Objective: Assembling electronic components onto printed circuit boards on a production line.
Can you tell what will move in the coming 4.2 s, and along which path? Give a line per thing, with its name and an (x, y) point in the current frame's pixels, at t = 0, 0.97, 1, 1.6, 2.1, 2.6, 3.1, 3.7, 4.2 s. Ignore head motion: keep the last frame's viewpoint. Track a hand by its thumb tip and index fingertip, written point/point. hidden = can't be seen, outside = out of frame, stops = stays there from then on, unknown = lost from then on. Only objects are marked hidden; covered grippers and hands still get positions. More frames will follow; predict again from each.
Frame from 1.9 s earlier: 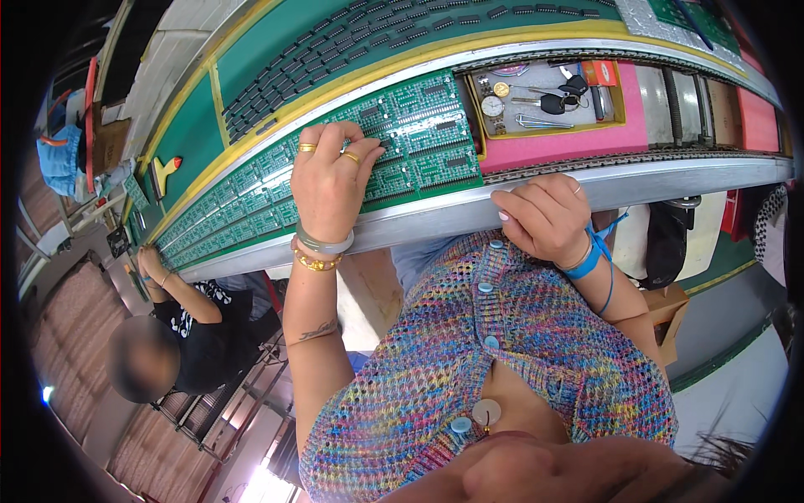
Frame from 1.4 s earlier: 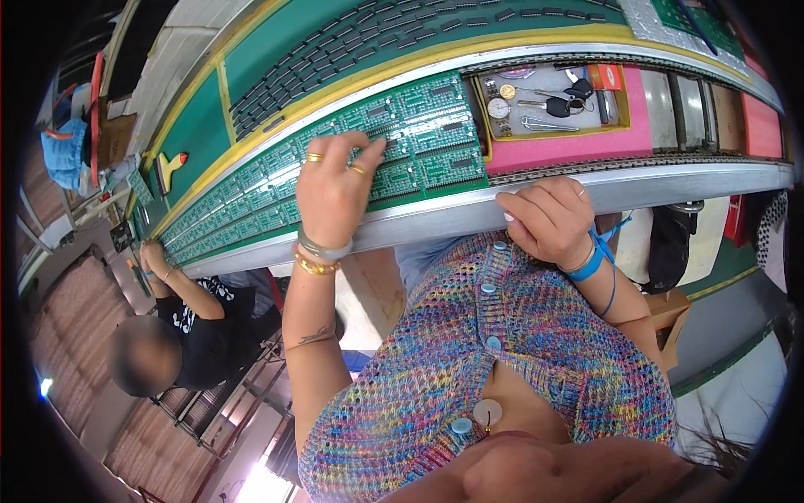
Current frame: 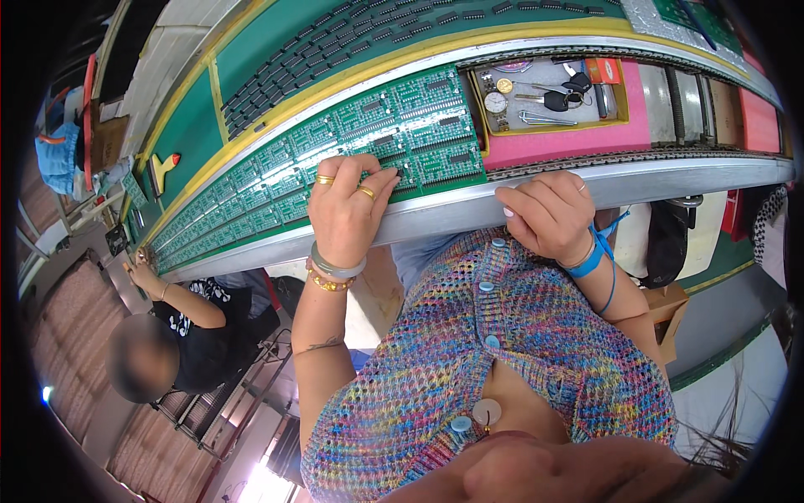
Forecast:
black IC chip: hidden hidden hidden hidden hidden hidden (238, 133) (328, 159) (331, 156)
left hand: (391, 182)/(392, 170) (313, 138)/(309, 130) (322, 137)/(318, 129) (326, 134)/(321, 126) (320, 134)/(316, 124) (322, 146)/(323, 129) (242, 136)/(235, 129) (333, 163)/(330, 156) (334, 161)/(331, 154)
right hand: (509, 209)/(501, 189) (522, 201)/(515, 187) stops

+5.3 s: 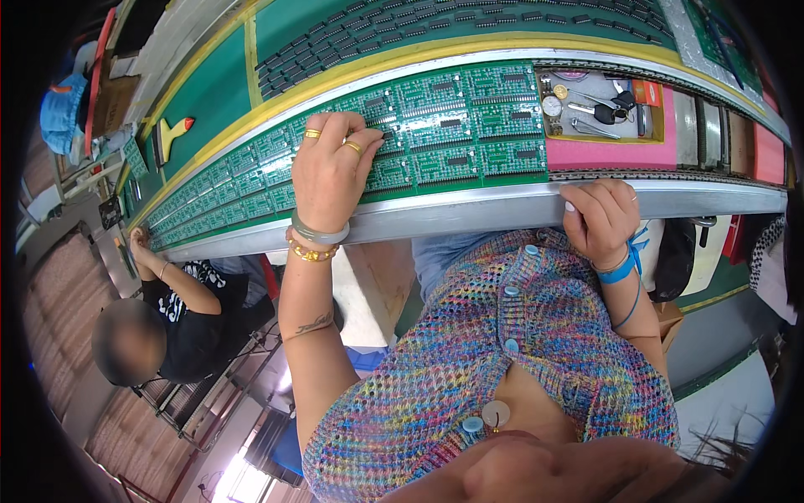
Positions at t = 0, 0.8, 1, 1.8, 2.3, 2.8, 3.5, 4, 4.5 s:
green circuit board panel: (438, 127) (438, 127) (438, 127) (438, 127) (438, 127) (438, 127) (438, 127) (443, 123) (633, 120)
green circuit board panel: (278, 167) (278, 167) (278, 167) (278, 167) (278, 167) (278, 167) (278, 167) (281, 171) (350, 137)
black IC chip: hidden (283, 104) (379, 169) (392, 170) (392, 170) (393, 171) (391, 172) hidden hidden
left hand: (378, 146)/(378, 137) (287, 117)/(282, 108) (367, 174)/(366, 165) (385, 177)/(384, 170) (384, 179)/(383, 169) (383, 178)/(383, 168) (384, 182)/(386, 169) (313, 188)/(284, 164) (348, 186)/(321, 157)
right hand: (569, 201)/(565, 188) (571, 198)/(566, 185) (571, 200)/(566, 184) (569, 200)/(565, 185) (568, 201)/(564, 186) (568, 201)/(563, 186) (569, 200)/(563, 187) (413, 248)/(384, 187) (534, 221)/(562, 146)

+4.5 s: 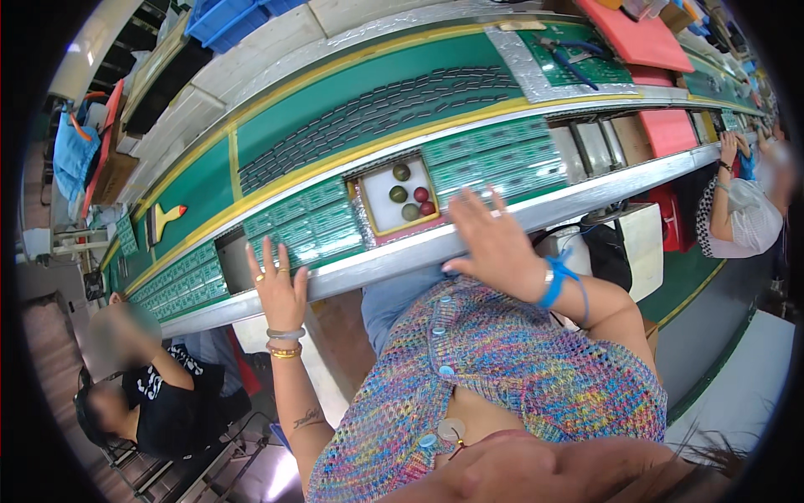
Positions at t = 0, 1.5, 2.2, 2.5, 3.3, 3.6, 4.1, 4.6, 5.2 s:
green circuit board panel: (494, 163) (661, 121) (661, 121) hidden hidden hidden hidden hidden hidden
green circuit board panel: (303, 226) (466, 172) stops
black IC chip: hidden hidden hidden hidden (470, 104) (499, 141) (508, 160) stops
left hand: (305, 269)/(283, 247) (492, 146)/(496, 137) (490, 147)/(492, 140) (490, 146)/(491, 140) (457, 116)/(459, 106) (481, 148)/(486, 140) (492, 172)/(497, 163) (490, 175)/(495, 167) (446, 119)/(446, 112)
right hand: (448, 268)/(454, 205) (517, 232)/(520, 198) (514, 234)/(519, 199) unknown

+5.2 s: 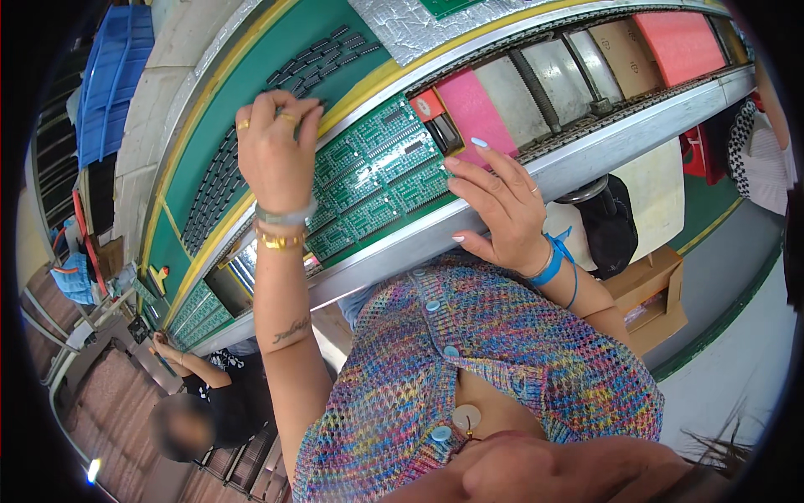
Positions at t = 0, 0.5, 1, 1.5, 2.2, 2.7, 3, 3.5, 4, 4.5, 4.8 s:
black IC chip: (322, 106) (432, 177) (434, 179) (434, 179) (431, 177) (431, 179) hidden hidden hidden hidden hidden
black IC chip: hidden hidden hidden hidden hidden (305, 115) (306, 115) (346, 149) stops
left hand: (321, 115)/(316, 110) (424, 187)/(426, 177) (427, 188)/(427, 178) (426, 187)/(426, 177) (425, 193)/(426, 182) (300, 122)/(294, 116) (303, 127)/(297, 121) (344, 158)/(339, 150) stops
right hand: (451, 233)/(451, 182) (471, 222)/(470, 172) (468, 226)/(473, 177) (467, 225)/(465, 177) (466, 224)/(465, 179) (452, 225)/(448, 182) (445, 232)/(439, 193) (447, 224)/(445, 190) unknown

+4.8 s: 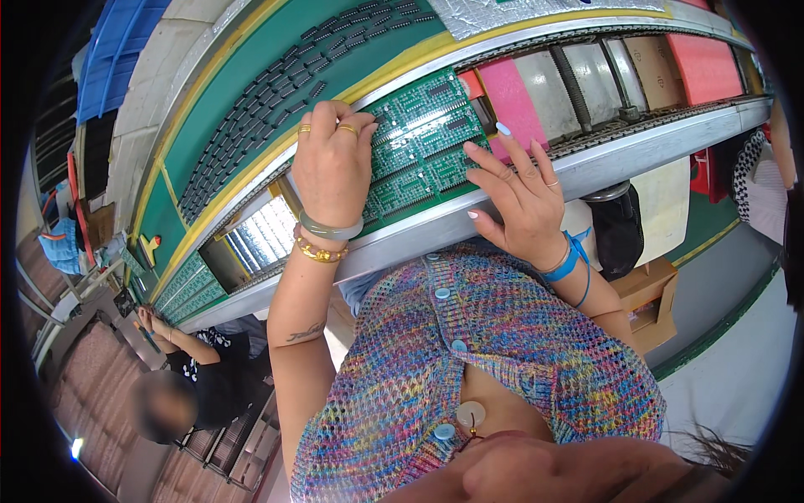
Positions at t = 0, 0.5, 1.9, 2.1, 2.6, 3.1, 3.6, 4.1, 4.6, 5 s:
black IC chip: hidden hidden hidden hidden (298, 105) (410, 182) stops
left hand: (372, 129)/(370, 121) (370, 128)/(363, 123) (388, 162)/(386, 153) (386, 167)/(388, 158) (297, 112)/(289, 105) (405, 192)/(402, 182) (407, 193)/(401, 185) (407, 193)/(402, 186) (401, 200)/(401, 190) (285, 120)/(277, 113)

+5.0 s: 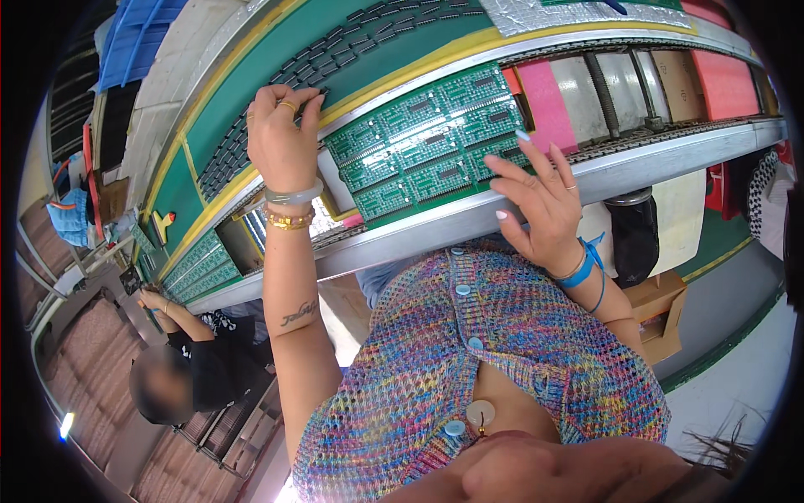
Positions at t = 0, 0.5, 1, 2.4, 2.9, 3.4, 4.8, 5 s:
green circuit board panel: (427, 143) (428, 144) (428, 144) (428, 144) (428, 144) (428, 144) (428, 144) (443, 136)
black IC chip: (420, 106) (422, 105) (422, 105) (422, 105) (422, 105) (422, 105) (422, 105) (438, 100)
black IC chip: (435, 138) (436, 138) (436, 138) (436, 138) (436, 138) (436, 138) (436, 138) (451, 131)
black IC chip: (448, 172) (452, 173) (452, 173) (452, 173) (452, 173) (452, 173) hidden (468, 163)
black IC chip: (323, 93) (363, 129) (364, 134) (365, 132) (365, 132) (365, 132) (365, 132) (384, 124)
black IC chip: hidden hidden hidden (382, 163) (382, 162) (382, 162) (382, 162) (398, 152)
black IC chip: hidden hidden hidden hidden hidden (329, 143) (396, 191) (409, 184)
left hand: (320, 100)/(312, 92) (360, 139)/(355, 129) (363, 144)/(360, 136) (378, 173)/(375, 165) (326, 147)/(320, 133) (327, 154)/(322, 148) (381, 213)/(387, 198) (267, 203)/(242, 193)
right hand: (502, 206)/(501, 184) (489, 210)/(483, 195) (489, 210)/(483, 195) (491, 209)/(483, 195) (493, 206)/(485, 194) (494, 205)/(486, 195) (440, 235)/(430, 215) (379, 267)/(355, 234)

